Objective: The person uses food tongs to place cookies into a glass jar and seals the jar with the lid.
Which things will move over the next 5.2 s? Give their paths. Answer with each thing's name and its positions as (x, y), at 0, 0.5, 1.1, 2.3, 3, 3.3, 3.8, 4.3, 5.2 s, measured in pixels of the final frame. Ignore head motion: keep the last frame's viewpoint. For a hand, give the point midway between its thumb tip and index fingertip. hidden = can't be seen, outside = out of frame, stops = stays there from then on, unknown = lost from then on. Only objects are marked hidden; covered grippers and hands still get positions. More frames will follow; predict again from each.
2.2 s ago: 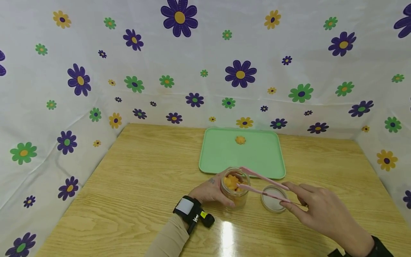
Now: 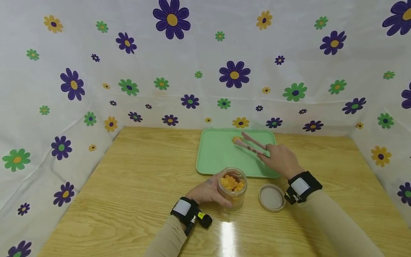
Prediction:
pink-tipped metal food tongs: (261, 151) (260, 150) (259, 150) (256, 151) (252, 150) (251, 151) (253, 152) (256, 154) (266, 161)
right hand: (252, 152) (250, 152) (249, 152) (248, 152) (242, 152) (242, 153) (244, 154) (246, 156) (256, 164)

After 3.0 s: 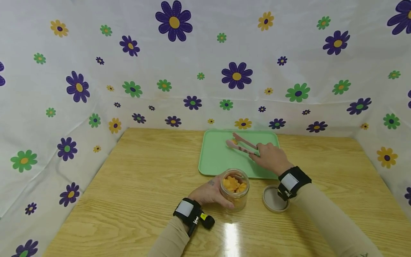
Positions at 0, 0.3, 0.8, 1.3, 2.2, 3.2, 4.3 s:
pink-tipped metal food tongs: (254, 151) (254, 152) (255, 152) (258, 155) (269, 162) (278, 170) (284, 190)
orange flower-shaped cookie: (234, 142) (233, 142) (233, 143) (236, 144) (241, 147) (243, 150) (237, 172)
right hand: (245, 153) (244, 154) (246, 155) (249, 157) (259, 165) (266, 172) (267, 189)

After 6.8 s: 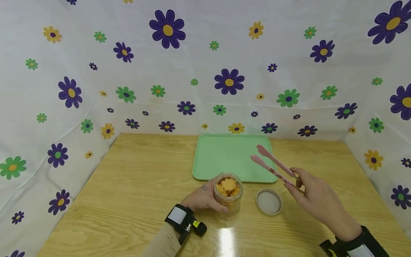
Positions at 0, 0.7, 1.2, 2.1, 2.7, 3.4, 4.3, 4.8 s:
pink-tipped metal food tongs: (289, 178) (306, 178) (309, 181) (310, 182) (309, 183) (311, 186) stops
round white jar lid: (269, 202) (269, 202) (269, 202) (269, 202) (269, 202) (268, 202) (264, 179) (258, 176)
right hand: (276, 175) (291, 174) (295, 177) (295, 180) (287, 176) (250, 193) (250, 175) (250, 174)

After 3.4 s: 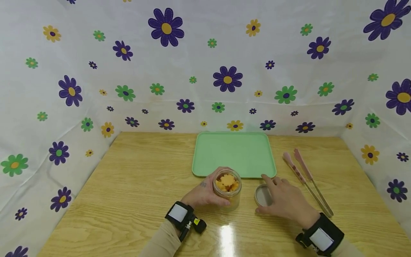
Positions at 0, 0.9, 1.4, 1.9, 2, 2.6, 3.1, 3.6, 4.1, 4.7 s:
round white jar lid: (266, 197) (262, 174) (257, 171) (241, 175) (238, 176) (229, 179) (227, 181) stops
right hand: (249, 189) (248, 171) (249, 170) (237, 180) (234, 181) (225, 184) (220, 183) (210, 181) (204, 184) (204, 170)

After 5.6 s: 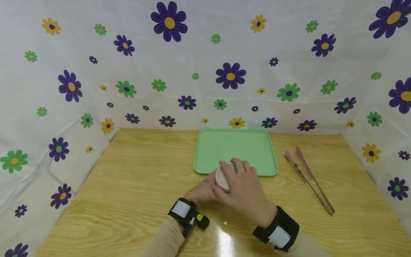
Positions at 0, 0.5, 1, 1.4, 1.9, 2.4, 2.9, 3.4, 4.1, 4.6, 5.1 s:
right hand: (209, 172) (210, 182) (207, 180) (209, 170) (207, 178) (207, 183) (206, 177) (206, 171) (207, 184) (205, 178) (204, 174)

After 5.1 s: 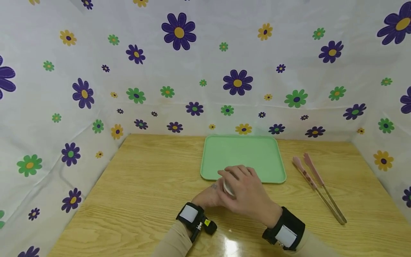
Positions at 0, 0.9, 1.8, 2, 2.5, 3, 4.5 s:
right hand: (212, 179) (214, 189) (212, 180) (214, 188) (215, 189) (215, 184) (216, 178)

